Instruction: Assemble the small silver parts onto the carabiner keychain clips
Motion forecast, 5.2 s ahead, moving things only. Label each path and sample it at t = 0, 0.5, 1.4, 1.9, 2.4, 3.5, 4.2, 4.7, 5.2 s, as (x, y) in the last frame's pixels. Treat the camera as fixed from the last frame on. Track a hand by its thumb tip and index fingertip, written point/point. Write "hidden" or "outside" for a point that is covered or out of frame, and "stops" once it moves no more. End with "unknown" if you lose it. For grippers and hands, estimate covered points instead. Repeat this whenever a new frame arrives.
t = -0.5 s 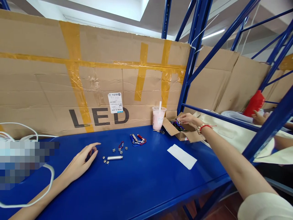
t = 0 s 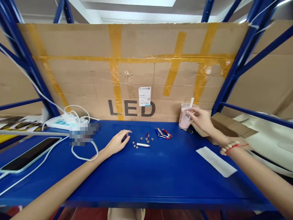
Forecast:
silver cylindrical flashlight body: (143, 145) (143, 145) (130, 135) (125, 133) (125, 139) (123, 131) (127, 136) stops
silver carabiner clip: (189, 117) (157, 147) (157, 148) (158, 148) (158, 148) hidden hidden hidden hidden
silver button battery: (134, 142) (134, 142) hidden hidden hidden (134, 134) (130, 137) hidden hidden
left hand: (129, 137)/(132, 133) (131, 140)/(132, 137) (128, 138)/(130, 137) (125, 135)/(126, 134) (125, 141)/(123, 143) (125, 132)/(123, 132) (129, 139)/(130, 136) (127, 139)/(129, 136) (129, 141)/(127, 141)
right hand: (187, 114)/(185, 114) (152, 145)/(150, 144) (125, 142)/(127, 135) (130, 145)/(132, 143) (132, 144)/(132, 145) (133, 136)/(134, 136) (131, 140)/(130, 139) (135, 136)/(135, 135) (133, 144)/(136, 144)

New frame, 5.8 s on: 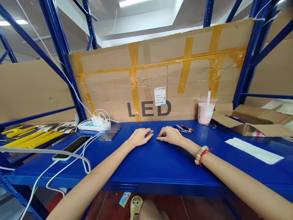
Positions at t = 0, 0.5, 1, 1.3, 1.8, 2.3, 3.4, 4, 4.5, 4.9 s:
silver button battery: hidden hidden hidden (158, 137) (158, 129) (153, 132) hidden hidden hidden hidden
silver button battery: (162, 140) (162, 140) (162, 140) (162, 140) (162, 140) hidden (158, 140) (153, 132) hidden hidden
right hand: (158, 137)/(159, 139) (156, 139)/(158, 137) (159, 139)/(158, 137) (158, 138)/(158, 136) (158, 130)/(158, 130) (154, 132)/(154, 133) (158, 141)/(161, 141) (154, 132)/(155, 133) (165, 127)/(166, 128) (161, 134)/(163, 135)

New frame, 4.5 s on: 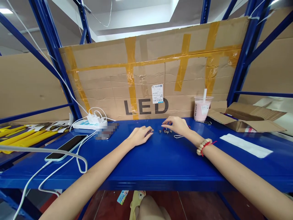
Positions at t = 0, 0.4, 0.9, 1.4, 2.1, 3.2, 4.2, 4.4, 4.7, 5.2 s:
small silver end cap: (160, 131) (160, 133) (154, 130) (154, 130) (156, 131) (161, 134) (158, 134) stops
small silver end cap: (168, 133) hidden hidden hidden hidden hidden hidden (163, 133) (159, 128) (155, 125)
left hand: (152, 133)/(152, 131) (153, 132)/(152, 131) (152, 132)/(154, 134) (152, 133)/(155, 132) (153, 132)/(157, 133) (148, 127)/(151, 125) (150, 127)/(152, 125) (150, 127)/(152, 125) (152, 130)/(152, 125) (153, 129)/(155, 129)
right hand: (162, 125)/(163, 125) (159, 132)/(160, 133) (154, 130)/(155, 130) (152, 132)/(157, 135) (155, 131)/(156, 132) (163, 132)/(165, 135) (164, 131)/(164, 131) (164, 132)/(165, 132) (158, 128)/(159, 128) (155, 125)/(154, 123)

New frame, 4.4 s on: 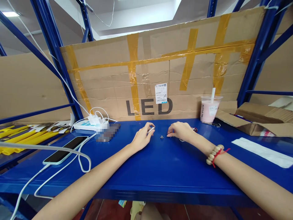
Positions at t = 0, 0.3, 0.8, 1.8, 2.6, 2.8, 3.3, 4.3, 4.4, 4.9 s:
silver cylindrical flashlight body: (151, 130) (151, 131) (154, 131) (156, 136) (153, 131) (154, 131) (154, 135) (154, 131) stops
small silver end cap: (168, 135) (163, 131) (159, 127) (160, 135) (157, 130) (158, 130) (158, 134) (166, 132) (166, 135) (164, 137)
left hand: (154, 130)/(155, 127) (155, 132)/(156, 127) (157, 132)/(159, 131) (157, 136)/(160, 136) (154, 131)/(158, 130) (155, 132)/(159, 131) (156, 136)/(157, 136) (155, 132)/(159, 130) stops
right hand: (169, 134)/(169, 134) (162, 131)/(163, 131) (159, 128)/(158, 125) (157, 137)/(163, 141) (159, 130)/(159, 129) (158, 131)/(159, 130) (158, 134)/(159, 134) (166, 131)/(168, 133) (166, 133)/(168, 135) (163, 134)/(164, 134)

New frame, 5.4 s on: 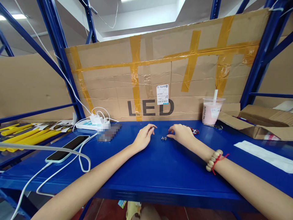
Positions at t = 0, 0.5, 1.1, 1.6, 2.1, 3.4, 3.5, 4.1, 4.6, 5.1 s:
silver cylindrical flashlight body: (151, 130) (151, 129) (151, 130) (153, 131) (152, 130) (154, 131) (153, 131) (157, 137) (154, 134) (155, 133)
small silver end cap: hidden hidden hidden (167, 135) (166, 135) (158, 129) (157, 130) (160, 137) (158, 133) (159, 133)
left hand: (153, 128)/(157, 128) (153, 128)/(157, 128) (154, 129)/(158, 129) (155, 130)/(158, 129) (154, 130)/(158, 129) (157, 132)/(160, 131) (157, 132)/(160, 132) (159, 137)/(163, 138) (157, 134)/(161, 132) (157, 134)/(160, 134)
right hand: (168, 135)/(169, 133) (168, 136)/(169, 134) (170, 137)/(167, 135) (168, 134)/(166, 134) (167, 135)/(166, 137) (159, 128)/(159, 129) (159, 130)/(159, 131) (158, 138)/(161, 138) (158, 134)/(161, 136) (161, 130)/(160, 133)

